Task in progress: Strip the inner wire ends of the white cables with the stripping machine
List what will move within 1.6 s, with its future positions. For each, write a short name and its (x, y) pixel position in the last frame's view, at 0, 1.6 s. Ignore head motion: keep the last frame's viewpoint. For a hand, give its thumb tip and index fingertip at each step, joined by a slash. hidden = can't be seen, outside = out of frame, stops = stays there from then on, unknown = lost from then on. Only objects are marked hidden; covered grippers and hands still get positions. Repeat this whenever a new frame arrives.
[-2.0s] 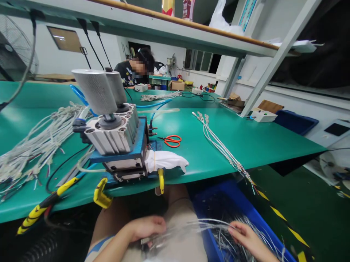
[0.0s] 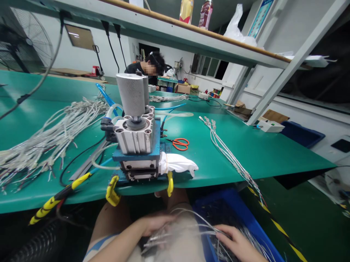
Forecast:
bunch of white cables: (191, 229) (189, 239)
left hand: (180, 219)/(179, 230) (177, 255)/(170, 261)
right hand: (216, 232)/(212, 231) (210, 234)/(214, 245)

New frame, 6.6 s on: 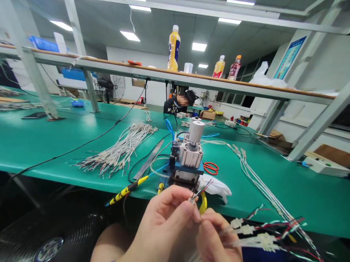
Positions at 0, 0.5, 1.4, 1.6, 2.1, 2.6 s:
bunch of white cables: (235, 237) (232, 239) (219, 227) (215, 229) (215, 231) (220, 229)
left hand: (195, 205)/(195, 203) (191, 233)/(191, 233) (173, 223)/(180, 217) (172, 228)/(180, 222) (174, 233)/(180, 232) (180, 234)/(183, 240)
right hand: (204, 222)/(201, 221) (196, 229)/(195, 229) (182, 217)/(182, 222) (180, 220)/(182, 227) (185, 224)/(186, 235) (188, 225)/(188, 229)

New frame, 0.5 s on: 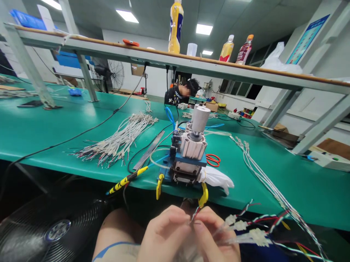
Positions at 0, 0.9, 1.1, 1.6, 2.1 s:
bunch of white cables: (235, 234) (222, 223) (217, 223) (217, 225) (222, 222)
left hand: (191, 226)/(191, 226) (173, 215)/(180, 211) (171, 220)/(180, 215) (173, 225)/(180, 224) (179, 225)/(183, 232)
right hand: (197, 223)/(195, 222) (182, 210)/(182, 216) (180, 213)/(181, 220) (185, 216)/(185, 227) (188, 217)/(188, 221)

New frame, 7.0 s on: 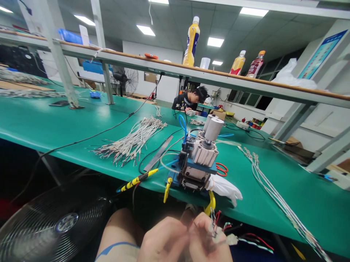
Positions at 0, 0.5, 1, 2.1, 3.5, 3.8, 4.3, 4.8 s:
bunch of white cables: (220, 239) (220, 232) (220, 232) (230, 236) (221, 231) (222, 229) (223, 233) (221, 234)
right hand: (187, 226)/(191, 236) (192, 223)/(191, 228) unknown

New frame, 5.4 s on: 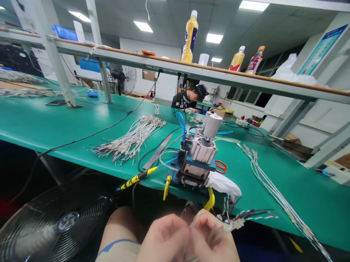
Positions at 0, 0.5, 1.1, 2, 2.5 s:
bunch of white cables: (220, 230) (217, 225) (217, 223) (217, 230) (217, 222)
left hand: (190, 228)/(187, 239) (192, 229)/(190, 241) (189, 223)/(184, 234) (189, 220)/(187, 232) (190, 220)/(189, 231)
right hand: (189, 228)/(196, 236) (186, 225)/(195, 233) (185, 224)/(185, 225) (188, 219)/(187, 227) (186, 218)/(181, 225)

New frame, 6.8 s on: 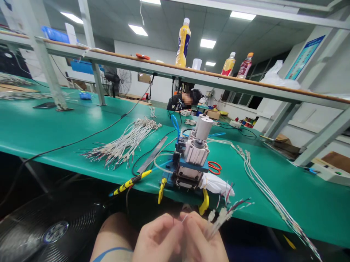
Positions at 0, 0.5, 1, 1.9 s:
left hand: (184, 223)/(184, 239) (186, 227)/(180, 245) (184, 236)/(177, 253) (190, 233)/(185, 248)
right hand: (188, 219)/(179, 223) (184, 221)/(186, 239) (190, 225)/(193, 243) (194, 219)/(195, 237)

